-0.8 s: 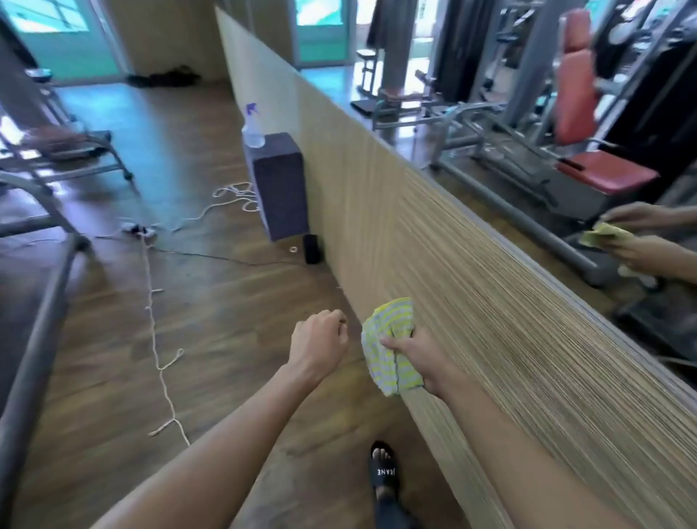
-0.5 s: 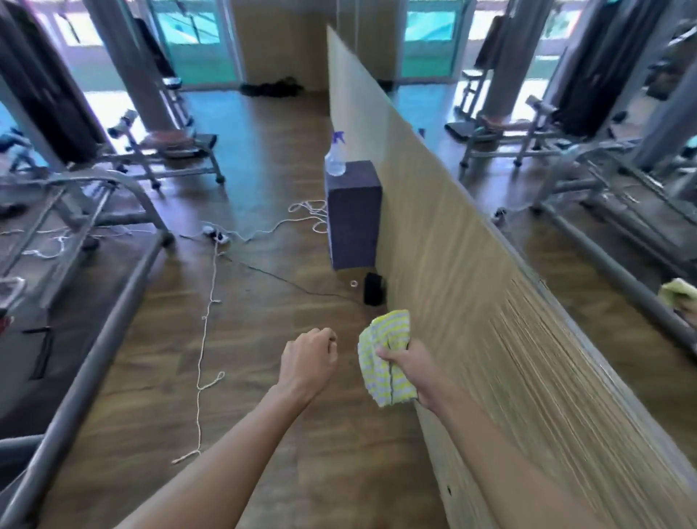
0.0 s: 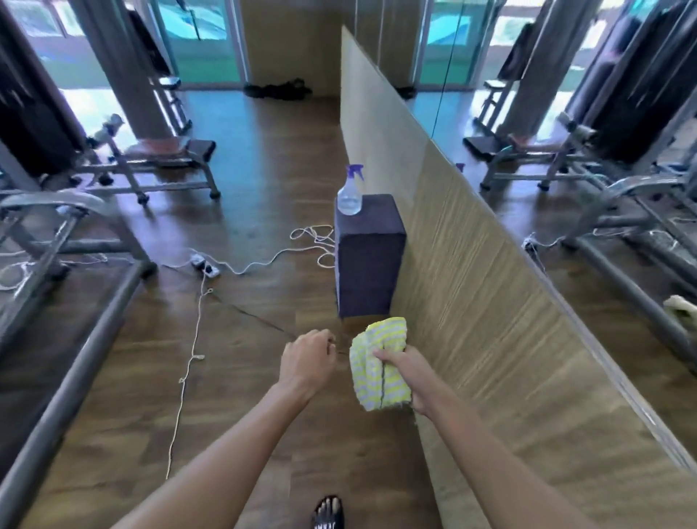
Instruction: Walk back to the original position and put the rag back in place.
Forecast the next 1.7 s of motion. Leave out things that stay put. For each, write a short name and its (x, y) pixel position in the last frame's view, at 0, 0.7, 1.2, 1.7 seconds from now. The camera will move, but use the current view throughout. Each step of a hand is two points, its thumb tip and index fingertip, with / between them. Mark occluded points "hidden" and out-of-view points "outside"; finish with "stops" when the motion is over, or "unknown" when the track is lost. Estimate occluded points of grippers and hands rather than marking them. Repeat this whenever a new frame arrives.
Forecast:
yellow striped rag: (379, 364) (378, 211) (378, 209) (376, 219)
left hand: (330, 342)/(334, 343) (355, 201)/(356, 203) (358, 224)/(357, 217) (356, 228)/(355, 221)
right hand: (372, 352)/(368, 351) (373, 206)/(371, 211) (378, 216)/(380, 215) (366, 224)/(375, 215)

